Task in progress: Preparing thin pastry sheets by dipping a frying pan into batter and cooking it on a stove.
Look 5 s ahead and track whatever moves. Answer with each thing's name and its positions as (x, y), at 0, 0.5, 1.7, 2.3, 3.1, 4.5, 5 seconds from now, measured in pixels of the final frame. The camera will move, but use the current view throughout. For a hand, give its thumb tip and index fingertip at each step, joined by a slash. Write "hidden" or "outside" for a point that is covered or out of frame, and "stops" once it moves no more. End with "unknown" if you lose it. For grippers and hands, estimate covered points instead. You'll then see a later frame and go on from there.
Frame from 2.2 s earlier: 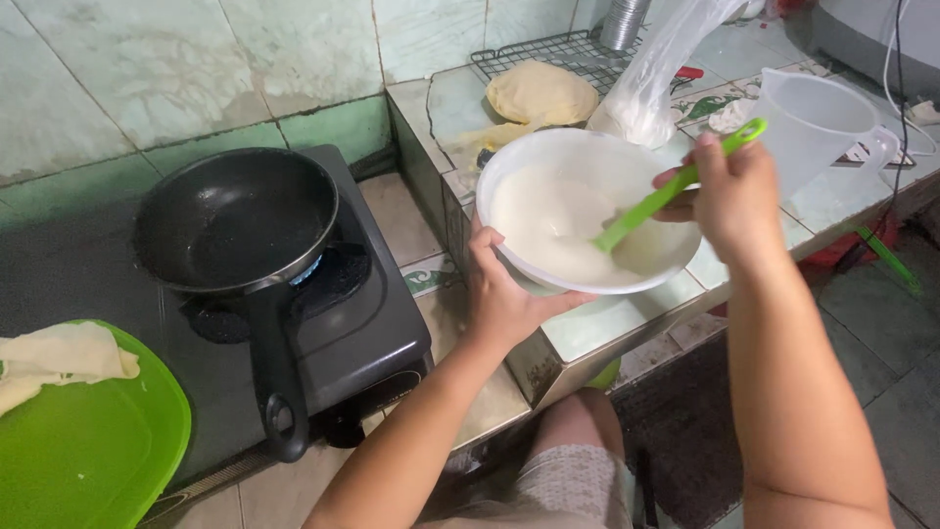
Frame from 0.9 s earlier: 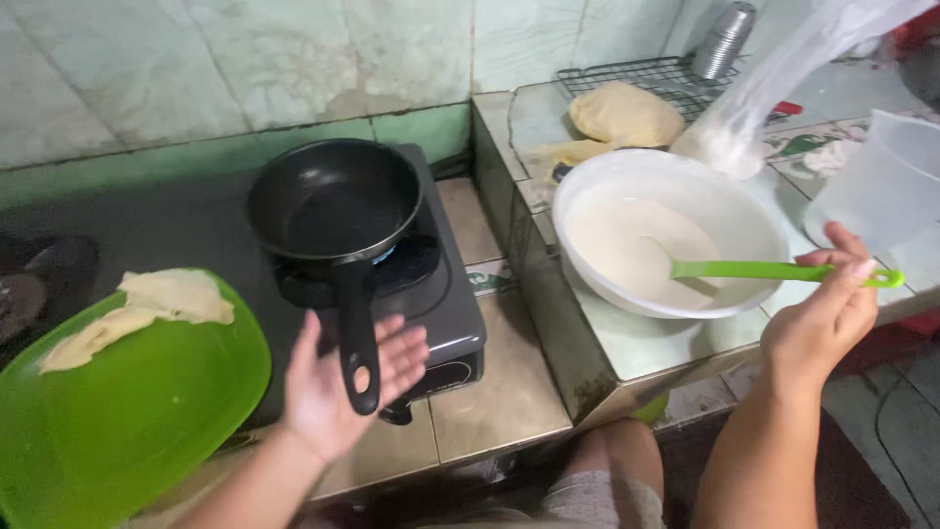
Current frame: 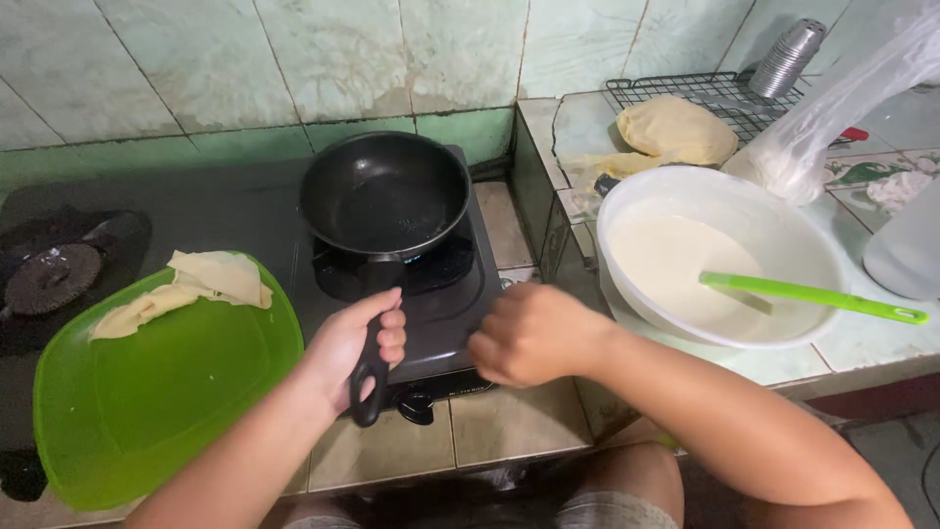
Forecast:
black frying pan: (385, 201) (381, 182) (389, 102) (610, 91) (683, 125) (709, 140) (717, 144)
green plastic ladle: (786, 291) (786, 291) (786, 291) (786, 291) (781, 231) (824, 267) (841, 253)
left hand: (390, 289)/(392, 303) (377, 321)/(367, 336) (401, 293)/(394, 303) (543, 272)/(527, 281) (581, 300)/(557, 298) (592, 315)/(567, 308) (594, 316)/(568, 309)
right hand: (481, 360)/(492, 345) (458, 405)/(495, 391) (483, 415)/(524, 401) outside (831, 205)/(816, 209) (890, 248)/(918, 248) (897, 230)/(926, 224)

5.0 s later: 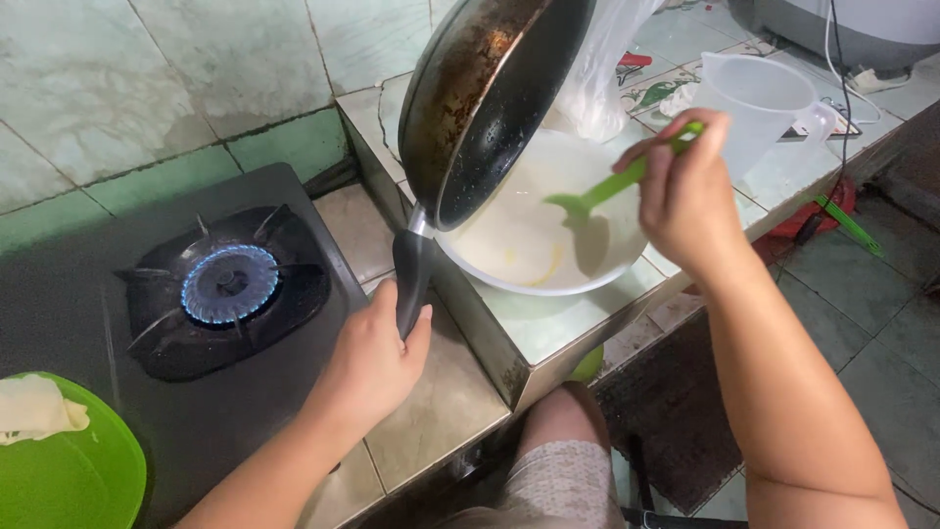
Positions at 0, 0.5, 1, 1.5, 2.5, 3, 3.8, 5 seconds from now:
black frying pan: (491, 103) (489, 102) (489, 100) (496, 98) (495, 102) (515, 98) (517, 97) (503, 92)
green plastic ladle: (617, 182) (592, 185) (584, 179) (605, 234) (633, 216) (555, 202) (557, 210) (564, 187)
right hand: (654, 148)/(671, 137) (654, 141)/(669, 137) (623, 167)/(640, 164) (652, 202)/(670, 194) (675, 189)/(698, 179) (602, 184)/(624, 179) (607, 187)/(625, 180) (613, 164)/(634, 160)

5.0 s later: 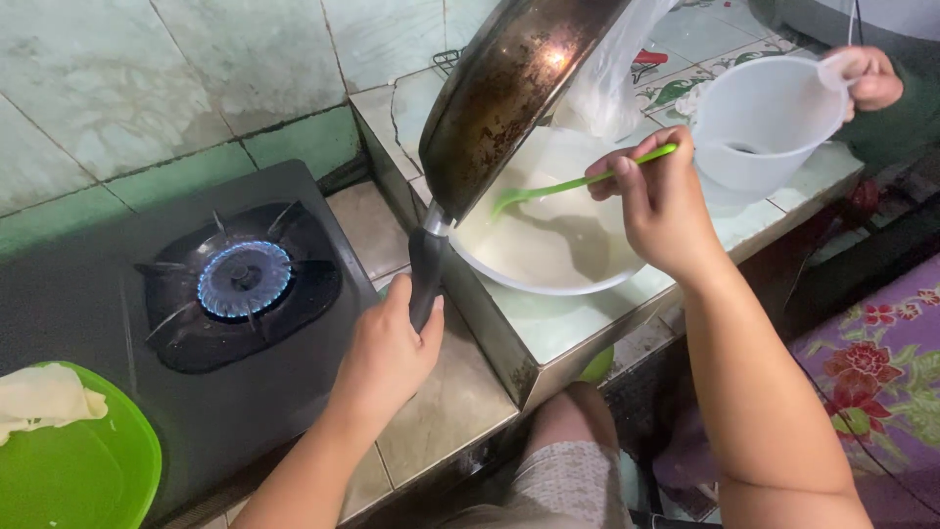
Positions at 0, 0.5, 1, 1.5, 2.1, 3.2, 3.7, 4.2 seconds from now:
green plastic ladle: (573, 185) (647, 211) (583, 186) (632, 209) (603, 199) (598, 184) (636, 182) (609, 194)
right hand: (622, 163)/(644, 159) (698, 175)/(724, 162) (631, 162)/(655, 154) (684, 182)/(713, 175) (650, 173)/(674, 166) (637, 155)/(661, 148) (684, 144)/(707, 145) (684, 142)/(700, 147)

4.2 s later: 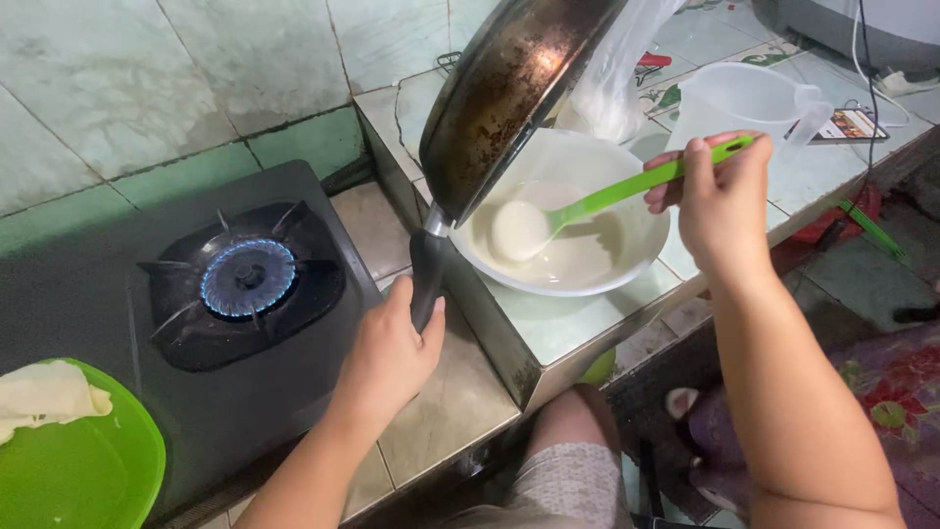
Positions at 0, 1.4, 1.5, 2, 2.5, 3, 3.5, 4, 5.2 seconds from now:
black frying pan: (511, 91) (503, 94) (499, 92) (538, 110) (534, 106) (520, 102) (304, 121) (153, 235) (211, 263)
green plastic ladle: (617, 193) (651, 213) (636, 208) (603, 185) (660, 202) (593, 179) (650, 209) (643, 241) (616, 242)
left hand: (441, 303)/(417, 299) (440, 304)/(416, 305) (439, 305)/(416, 305) (422, 299)/(397, 294) (429, 304)/(403, 292) (426, 302)/(403, 290) (370, 342)/(369, 341) (253, 370)/(261, 384) (234, 365)/(255, 366)
right hand: (694, 140)/(710, 145) (693, 183)/(716, 164) (675, 179)/(698, 163) (635, 171)/(663, 166) (702, 168)/(728, 162) (635, 154)/(661, 151) (693, 177)/(724, 172) (691, 235)/(712, 236) (658, 238)/(687, 241)

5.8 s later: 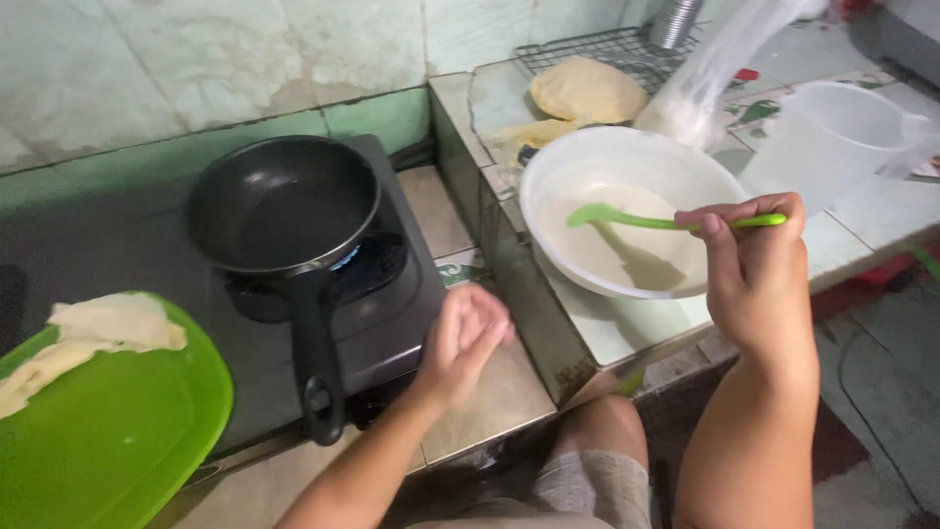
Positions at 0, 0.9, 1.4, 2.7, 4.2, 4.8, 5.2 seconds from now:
green plastic ladle: (664, 223) (644, 182) (616, 141) (648, 121) (635, 161) (620, 123) (667, 135)
white plastic batter bowl: (636, 215) (622, 200) (604, 182) (592, 172) stops
left hand: (497, 323)/(488, 302) (584, 270)/(534, 216) (569, 246)/(516, 205) (560, 249)/(506, 199) stops
right hand: (718, 214)/(750, 218) (684, 172)/(709, 165) (659, 98)/(676, 91) (661, 75)/(679, 71) (687, 78)/(682, 85) (656, 82)/(672, 80) (683, 70)/(705, 75)

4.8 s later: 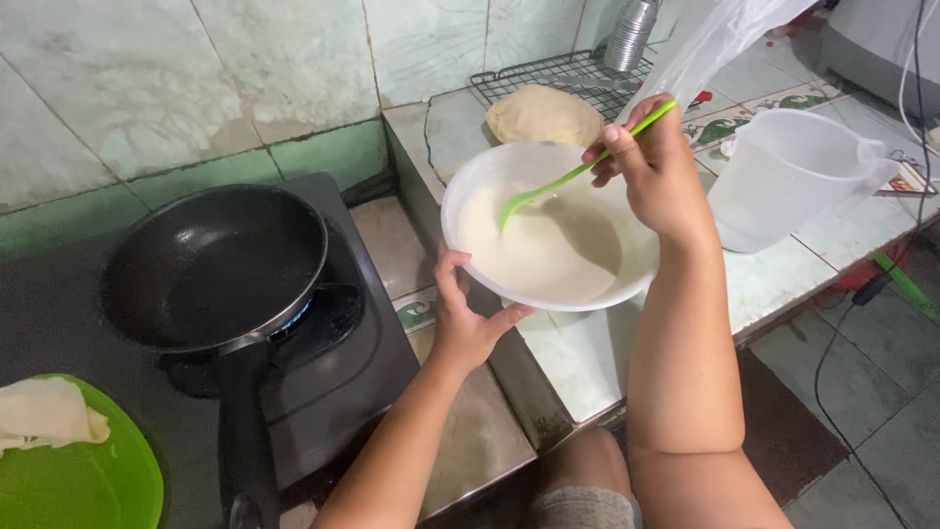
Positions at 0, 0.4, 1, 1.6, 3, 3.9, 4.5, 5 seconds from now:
green plastic ladle: (580, 169) (630, 185) (584, 171) (520, 212) (562, 166) (647, 198) (612, 154) (660, 179)
right hand: (615, 126)/(632, 123) (641, 118)/(665, 122) (617, 128)/(629, 123) (536, 211)/(539, 201) (586, 153)/(616, 131) (656, 142)/(694, 149) (643, 127)/(673, 131) (682, 138)/(715, 148)

